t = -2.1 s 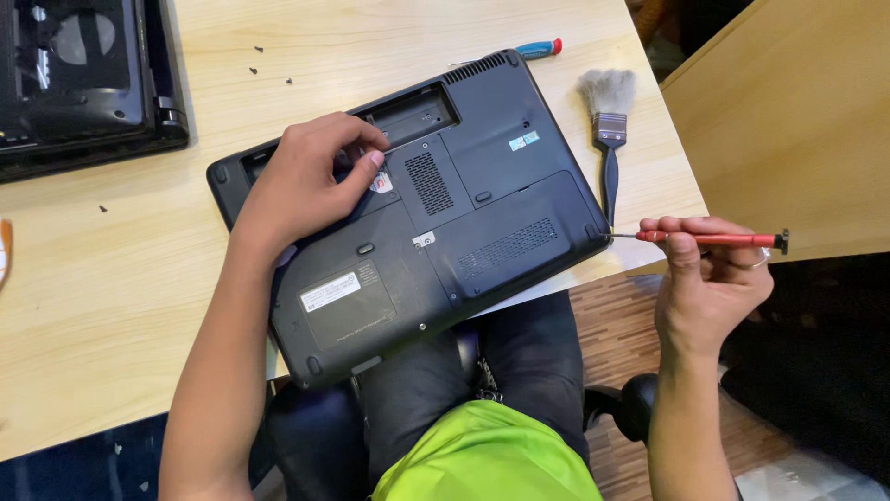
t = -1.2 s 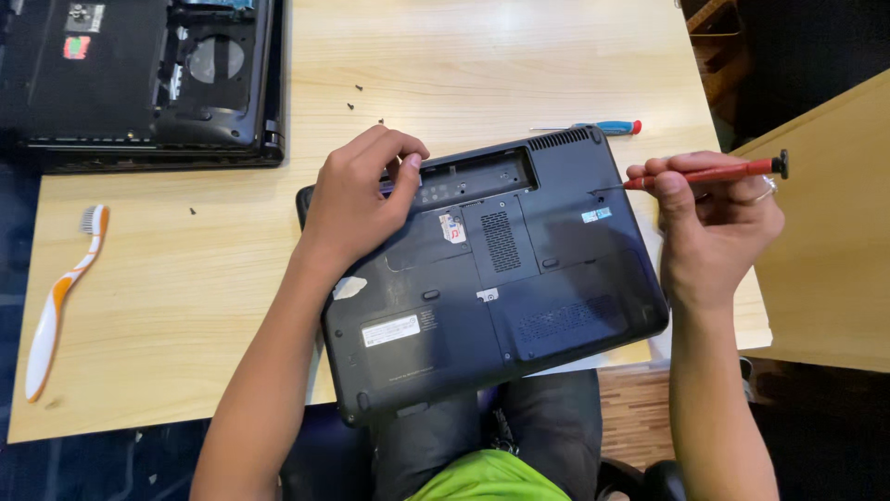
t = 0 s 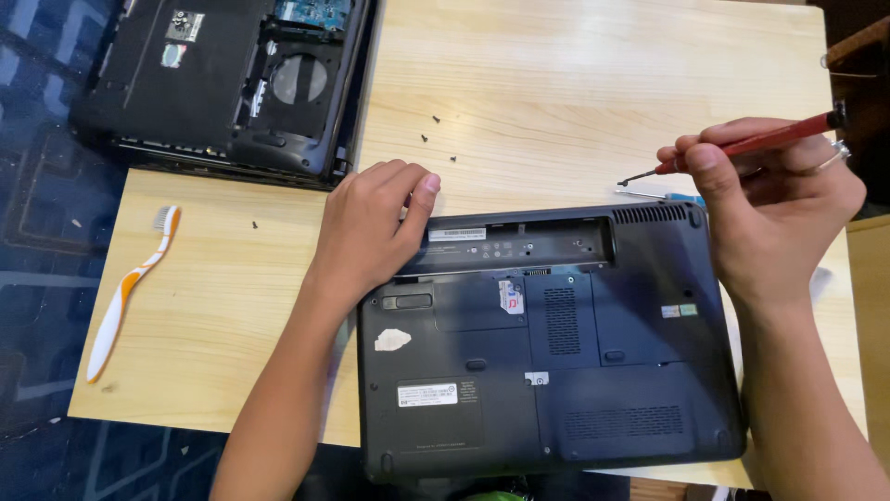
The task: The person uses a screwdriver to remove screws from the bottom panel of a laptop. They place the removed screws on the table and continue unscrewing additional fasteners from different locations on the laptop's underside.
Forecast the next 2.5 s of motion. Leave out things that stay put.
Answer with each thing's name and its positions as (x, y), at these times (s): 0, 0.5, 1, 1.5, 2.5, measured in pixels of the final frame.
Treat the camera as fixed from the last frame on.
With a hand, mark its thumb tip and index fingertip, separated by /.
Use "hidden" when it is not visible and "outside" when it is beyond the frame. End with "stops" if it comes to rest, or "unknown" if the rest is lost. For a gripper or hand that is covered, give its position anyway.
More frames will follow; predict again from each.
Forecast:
red precision screwdriver: (744, 146) (816, 158) (815, 171) (799, 181) (813, 169)
black laptop with empty battery bay: (545, 341) (531, 346) (531, 348) (533, 356) (534, 345)
small black screw: (623, 182) (675, 193) (699, 197) (688, 208) hidden
left hand: (430, 181)/(422, 200) (454, 201)/(448, 214) (453, 203)/(453, 207) (464, 233)/(458, 219) (715, 180)/(720, 169)
right hand: (694, 140)/(704, 144) (777, 153)/(784, 154) (766, 170)/(769, 169) (754, 175)/(758, 179) (782, 165)/(788, 158)

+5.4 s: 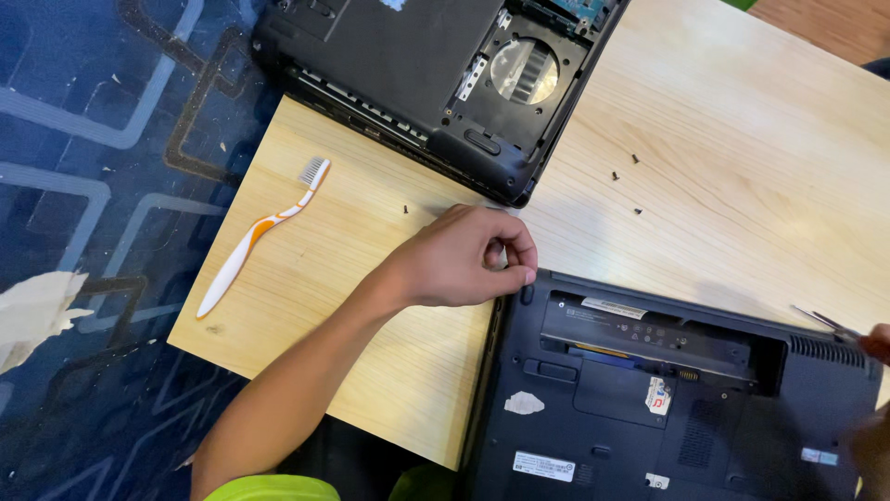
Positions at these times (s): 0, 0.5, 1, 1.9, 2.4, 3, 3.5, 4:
red precision screwdriver: (865, 341) (667, 259) (622, 265) (677, 274) (654, 302) (648, 298) (679, 286) (614, 266)
left hand: (529, 275)/(524, 281) (539, 279)/(542, 256) (535, 268)/(540, 256) (549, 229)/(550, 248) (538, 227)/(535, 225) (540, 235)/(527, 228) (546, 243)/(539, 228) (489, 238)/(484, 238)
right hand: (872, 373)/(876, 336) (617, 254)/(625, 248) (580, 262)/(587, 258) (642, 268)/(657, 254) (621, 291)/(626, 287) (611, 287)/(617, 284) (646, 278)/(656, 270) (568, 270)/(583, 262)

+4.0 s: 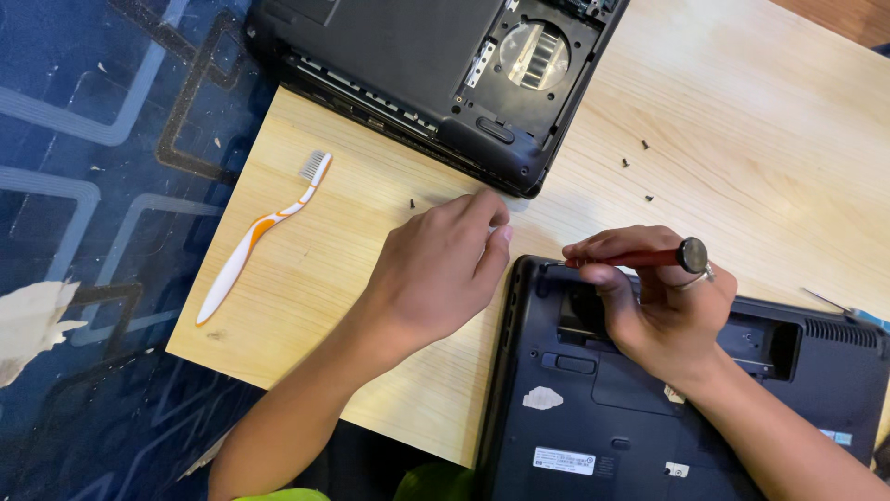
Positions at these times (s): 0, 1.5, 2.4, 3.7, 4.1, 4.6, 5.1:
left hand: (499, 233)/(494, 233) (595, 304)/(647, 287) (570, 311)/(650, 289) (570, 294)/(628, 260) (554, 297)/(632, 267) (562, 318)/(654, 290) (567, 318)/(656, 288)
right hand: (584, 264)/(600, 255) (580, 284)/(578, 273) (567, 295)/(546, 246) (564, 258)/(597, 278) (590, 276)/(572, 211) (553, 281)/(607, 289) (567, 266)/(581, 279)

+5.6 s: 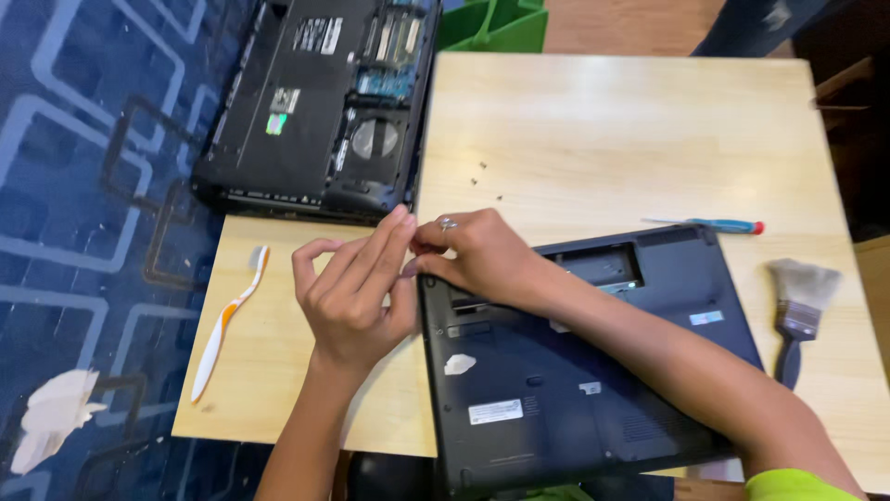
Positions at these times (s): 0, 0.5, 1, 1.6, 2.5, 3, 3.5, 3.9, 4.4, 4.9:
red precision screwdriver: (416, 246) (452, 230) (671, 169) (683, 176) (643, 216) (643, 228) (673, 227) (673, 226) (674, 227) (677, 233)
small black screw: (474, 181) (474, 181) (474, 181) (502, 198) (562, 237) (570, 246) (579, 248) stops
left hand: (384, 261)/(418, 221) (408, 275)/(435, 226) (449, 175)/(461, 174) (475, 172)/(477, 171) (554, 235)/(552, 234) (561, 247)/(562, 249) (567, 247)/(567, 245) stops
right hand: (415, 264)/(416, 247) (455, 256)/(454, 235) (666, 170)/(677, 168) (654, 173)/(661, 167) (629, 214)/(620, 208) (622, 227)/(617, 218) (656, 227)/(645, 217) (661, 228)/(647, 216) (659, 227)/(647, 215) (659, 235)/(651, 219)

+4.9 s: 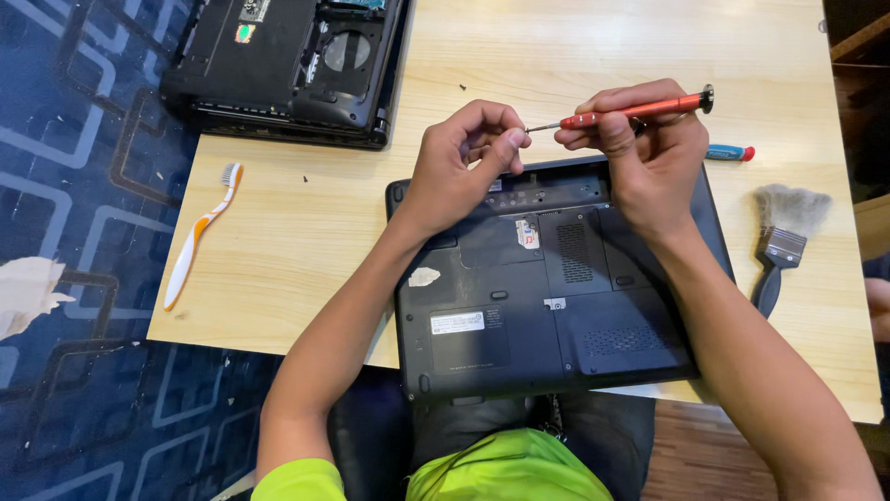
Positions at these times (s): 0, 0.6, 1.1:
red precision screwdriver: (626, 113) (645, 104) (578, 257)
left hand: (518, 138)/(520, 137) (480, 102)/(494, 103) (469, 120)/(477, 131)
right hand: (604, 113)/(601, 103) (628, 101)/(623, 94) (550, 269)/(547, 261)

